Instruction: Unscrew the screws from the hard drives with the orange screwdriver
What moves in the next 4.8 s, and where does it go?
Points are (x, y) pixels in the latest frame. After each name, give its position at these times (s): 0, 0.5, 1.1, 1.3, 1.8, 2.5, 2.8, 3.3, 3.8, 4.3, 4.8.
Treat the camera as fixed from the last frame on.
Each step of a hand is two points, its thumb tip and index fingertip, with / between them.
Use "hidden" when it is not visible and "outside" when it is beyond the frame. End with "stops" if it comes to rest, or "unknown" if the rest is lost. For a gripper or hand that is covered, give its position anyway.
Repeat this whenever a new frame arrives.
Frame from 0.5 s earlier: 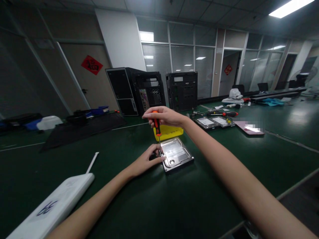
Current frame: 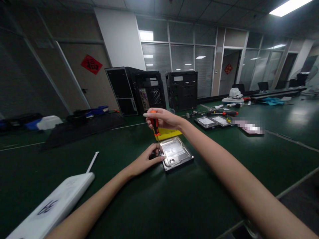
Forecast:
left hand: (165, 156)/(164, 152) (165, 156)/(164, 152) (164, 157)/(164, 153) (164, 157)/(164, 152) (164, 157)/(164, 152) (164, 157)/(164, 152) (164, 158)/(164, 152) (165, 158)/(164, 153) (165, 157)/(164, 153) (159, 146)/(164, 152) (159, 146)/(163, 153)

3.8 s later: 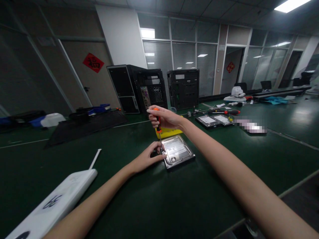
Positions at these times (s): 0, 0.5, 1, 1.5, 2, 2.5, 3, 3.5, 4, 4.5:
left hand: (166, 155)/(165, 150) (160, 143)/(165, 149) (160, 143)/(165, 150) (161, 144)/(165, 149) (161, 144)/(165, 150) (161, 144)/(166, 149) (165, 150)/(166, 150) (167, 157)/(166, 150) stops
right hand: (150, 111)/(150, 112) (146, 113)/(146, 115) (150, 107)/(145, 118) (145, 114)/(143, 121) (150, 108)/(145, 116) (148, 113)/(146, 116) (150, 106)/(149, 118) (150, 111)/(149, 117) (149, 108)/(139, 120) (147, 114)/(152, 120)

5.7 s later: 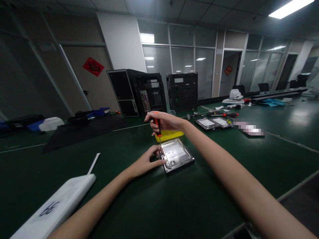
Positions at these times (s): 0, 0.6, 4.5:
right hand: (151, 114)/(146, 121) (150, 118)/(149, 121) (181, 138)/(182, 138)

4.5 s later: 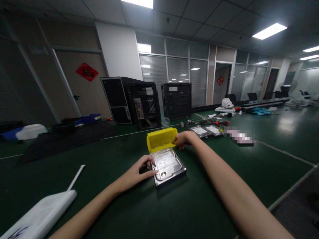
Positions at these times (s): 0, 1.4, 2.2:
right hand: (175, 148)/(175, 148) (171, 149)/(172, 148) (171, 146)/(171, 144)

